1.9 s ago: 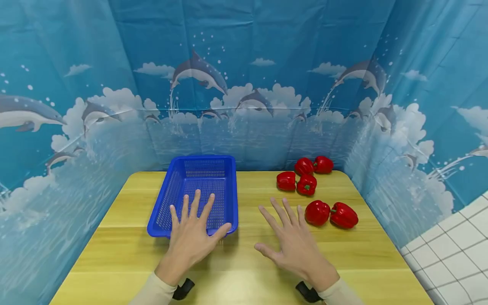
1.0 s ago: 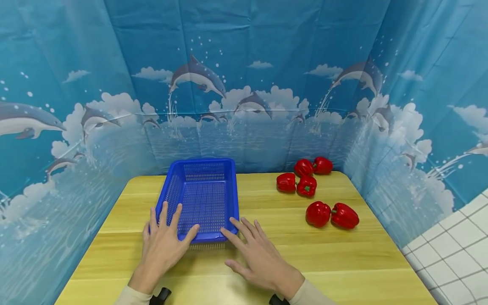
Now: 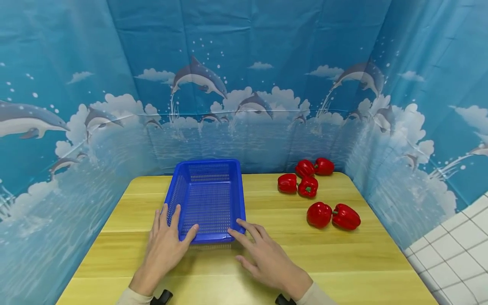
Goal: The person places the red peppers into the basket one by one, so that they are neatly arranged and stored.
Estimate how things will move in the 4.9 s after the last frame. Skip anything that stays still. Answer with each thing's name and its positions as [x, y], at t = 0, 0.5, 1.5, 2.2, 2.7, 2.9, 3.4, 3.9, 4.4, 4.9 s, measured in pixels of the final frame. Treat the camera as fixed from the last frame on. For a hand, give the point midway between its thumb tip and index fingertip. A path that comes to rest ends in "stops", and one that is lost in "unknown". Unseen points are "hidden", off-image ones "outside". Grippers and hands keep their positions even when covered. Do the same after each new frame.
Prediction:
blue plastic basket: [206, 202] [214, 202] [233, 204] [240, 205] stops
left hand: [194, 215] [197, 217] [219, 220] stops
right hand: [238, 243] [247, 244] [270, 247] [279, 245] [289, 229] [297, 221] [316, 212] stops

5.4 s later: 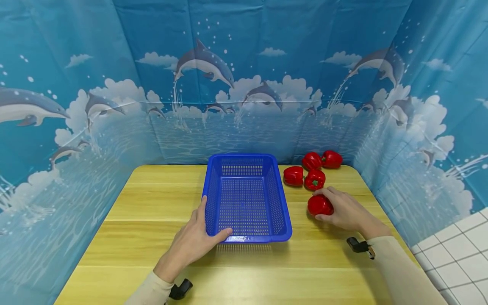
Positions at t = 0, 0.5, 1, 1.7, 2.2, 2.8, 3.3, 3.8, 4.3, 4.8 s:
red bell pepper: [320, 206] [316, 200] [313, 196] [308, 190] [302, 186] [295, 182] [290, 180] [284, 177] [271, 176] [258, 172]
right hand: [322, 206] [318, 200] [316, 196] [309, 189] [302, 182] [295, 181] [289, 179] [282, 175] [272, 175] [263, 170]

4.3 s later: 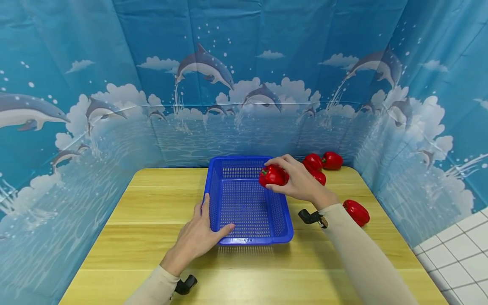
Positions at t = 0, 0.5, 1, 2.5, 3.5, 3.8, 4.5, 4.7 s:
red bell pepper: [272, 177] [259, 173] [249, 169] [233, 170] [229, 177] stops
right hand: [273, 176] [263, 172] [255, 167] [240, 169] [236, 175] [236, 175] [244, 168] [248, 168]

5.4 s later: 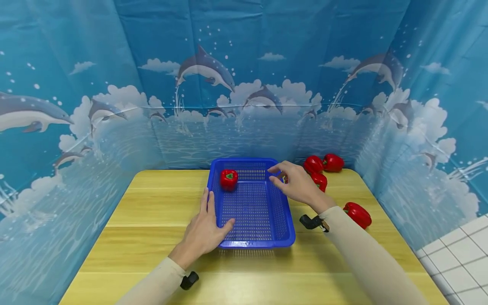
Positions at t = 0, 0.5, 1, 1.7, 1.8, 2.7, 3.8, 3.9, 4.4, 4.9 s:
right hand: [276, 176] [304, 180] [328, 187] [344, 199] [345, 201] [348, 211] stops

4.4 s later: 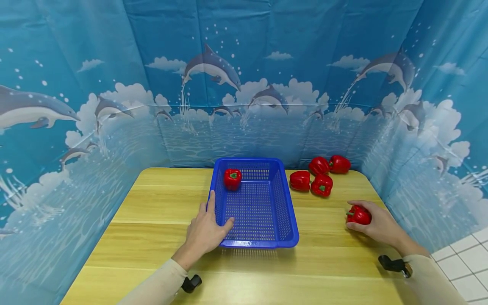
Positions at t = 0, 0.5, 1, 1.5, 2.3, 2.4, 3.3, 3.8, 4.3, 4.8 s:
red bell pepper: [360, 217] [358, 216] [353, 214] [344, 211] [331, 204] [330, 204] [318, 196] [308, 191] [294, 186] [281, 181]
right hand: [354, 214] [352, 212] [347, 210] [340, 208] [330, 202] [328, 201] [318, 196] [308, 189] [294, 185] [281, 180]

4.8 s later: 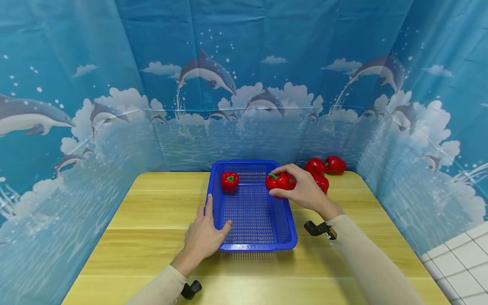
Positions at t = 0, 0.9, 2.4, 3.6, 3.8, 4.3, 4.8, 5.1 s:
red bell pepper: [278, 183] [258, 174] [251, 178] [249, 184] stops
right hand: [278, 182] [260, 171] [254, 176] [253, 181] stops

